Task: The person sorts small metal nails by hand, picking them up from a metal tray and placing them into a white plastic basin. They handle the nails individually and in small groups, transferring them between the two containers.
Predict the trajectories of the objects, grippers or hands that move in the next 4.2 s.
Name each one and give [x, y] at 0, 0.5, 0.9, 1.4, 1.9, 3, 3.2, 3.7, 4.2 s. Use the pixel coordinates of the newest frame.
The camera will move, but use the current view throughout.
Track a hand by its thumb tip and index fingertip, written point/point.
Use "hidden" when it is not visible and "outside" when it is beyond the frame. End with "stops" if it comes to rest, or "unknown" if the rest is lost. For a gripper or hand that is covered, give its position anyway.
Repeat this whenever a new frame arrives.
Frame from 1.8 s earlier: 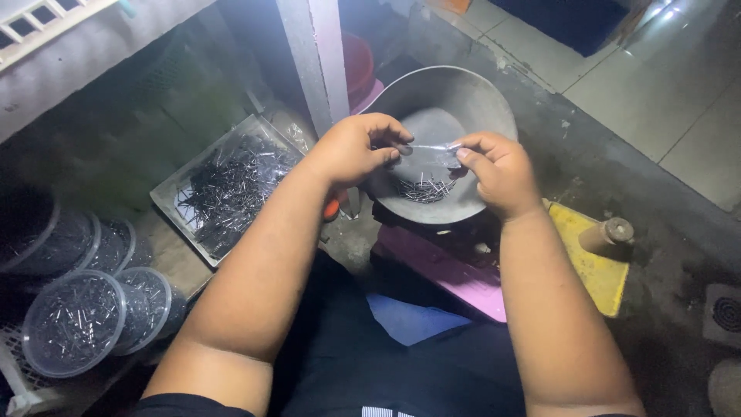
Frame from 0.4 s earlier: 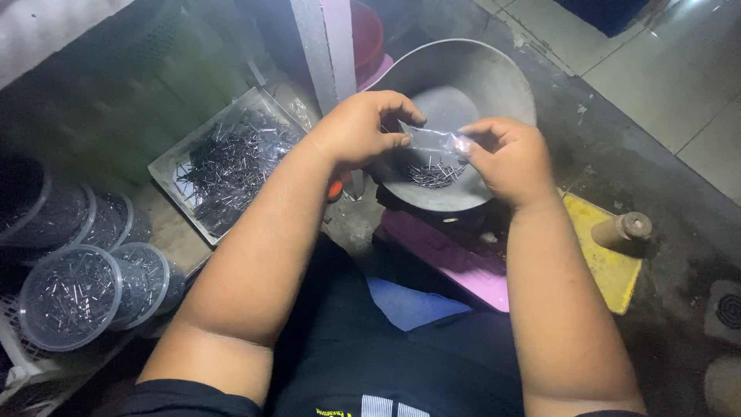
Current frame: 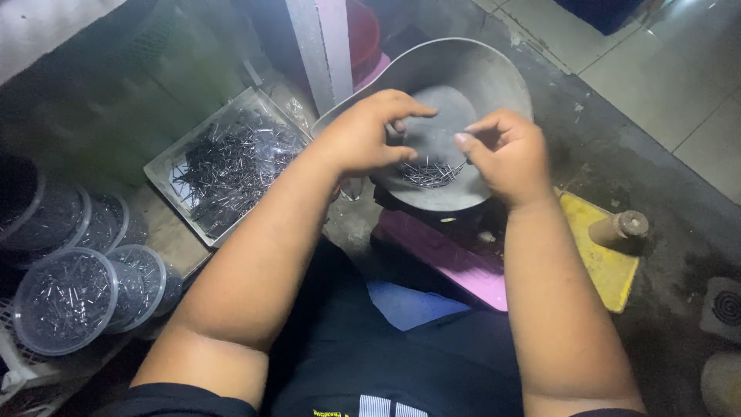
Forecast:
small clear plastic bag: [433, 140] [424, 151] [424, 146] [418, 152] [420, 153] [434, 140] [432, 140] stops
left hand: [413, 158]/[429, 119] [414, 163]/[417, 144] [418, 164]/[426, 131] [406, 160]/[415, 144] [399, 153]/[413, 141] [423, 142]/[413, 130] [421, 139]/[410, 128] [407, 148]/[406, 129] [398, 149]/[403, 135]
right hand: [460, 134]/[467, 128] [446, 148]/[457, 155] [449, 152]/[461, 155] [441, 159]/[453, 157] [443, 159]/[435, 148] [460, 126]/[458, 123] [453, 133]/[451, 132] [452, 132]/[448, 125] [454, 135]/[452, 115]

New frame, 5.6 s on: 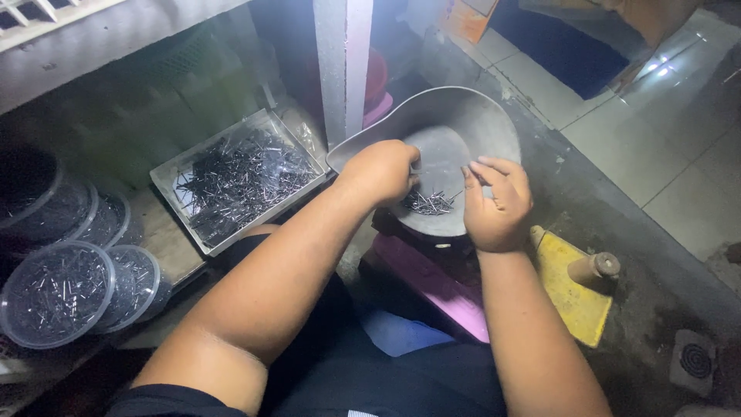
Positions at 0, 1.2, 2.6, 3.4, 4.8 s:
left hand: [414, 179]/[413, 164] [422, 169]/[422, 162] [411, 200]/[419, 179] [410, 199]/[421, 175] [406, 185]/[411, 164]
right hand: [467, 166]/[472, 165] [451, 177]/[455, 158] [437, 177]/[439, 175] [439, 177]/[440, 174] [437, 183]/[464, 171]

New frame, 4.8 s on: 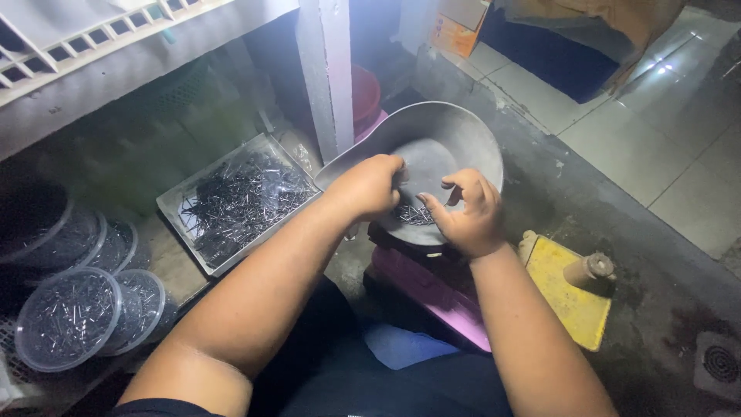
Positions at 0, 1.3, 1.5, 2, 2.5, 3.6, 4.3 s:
pinch of small metal nails: hidden hidden hidden hidden [416, 215] [458, 168] [446, 177]
left hand: [395, 196]/[399, 177] [402, 207]/[409, 183] [401, 209]/[408, 186] [398, 195]/[398, 175] [395, 193]/[397, 184] [402, 200]/[400, 188] [408, 204]/[405, 191]
right hand: [424, 193]/[448, 180] [424, 190]/[421, 188] [424, 196]/[423, 183] [429, 211]/[425, 199] [422, 218]/[421, 210] [449, 169]/[450, 167] [430, 180]/[435, 169]

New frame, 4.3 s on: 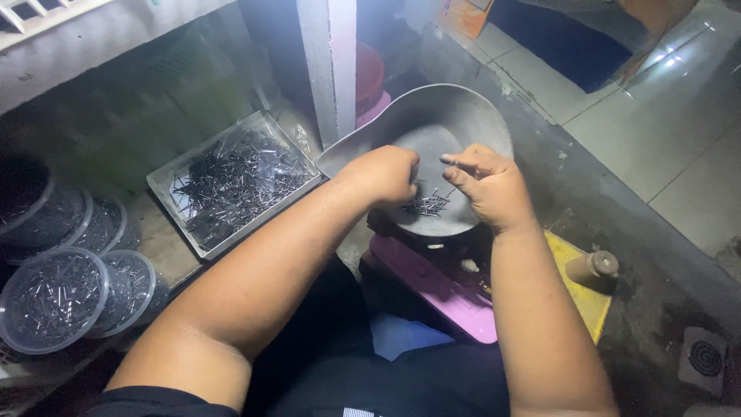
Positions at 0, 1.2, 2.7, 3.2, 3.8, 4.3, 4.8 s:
pinch of small metal nails: hidden [425, 201] [449, 155] [461, 149] [451, 153] [456, 152] [450, 172]
left hand: [412, 191]/[409, 178] [414, 169]/[406, 162] [403, 171]/[406, 158] [404, 181]/[403, 169] [409, 178]/[403, 165] [407, 175]/[403, 164] [400, 174]/[400, 163]
right hand: [436, 168]/[442, 156] [420, 212]/[428, 201] [452, 157]/[451, 155] [459, 152]/[456, 148] [446, 158]/[450, 151] [453, 156]/[454, 154] [453, 173]/[454, 179]

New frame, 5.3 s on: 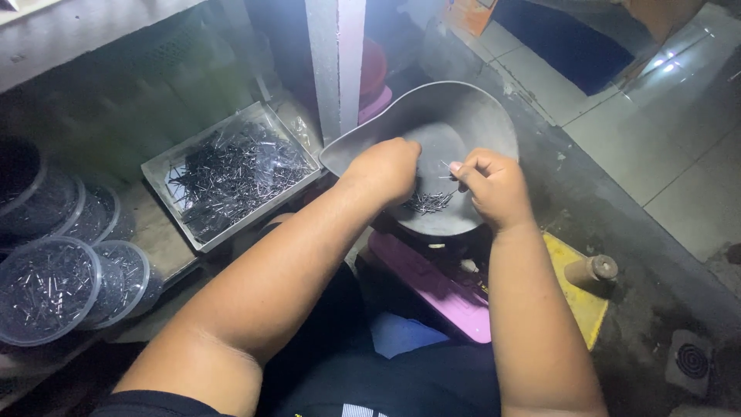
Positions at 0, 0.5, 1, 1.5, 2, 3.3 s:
pinch of small metal nails: [449, 170] [454, 172] [470, 158] hidden hidden hidden
pinch of small metal nails: hidden hidden hidden hidden [426, 198] [447, 165]
left hand: [401, 175]/[404, 169] [406, 180]/[407, 171] [416, 176]/[410, 167] [418, 173]/[412, 164] [423, 164]/[414, 161] [416, 171]/[413, 156]
right hand: [454, 166]/[460, 183] [454, 153]/[460, 180] [473, 146]/[469, 162] [474, 148]/[467, 137] [429, 205]/[431, 197] [449, 156]/[451, 155]

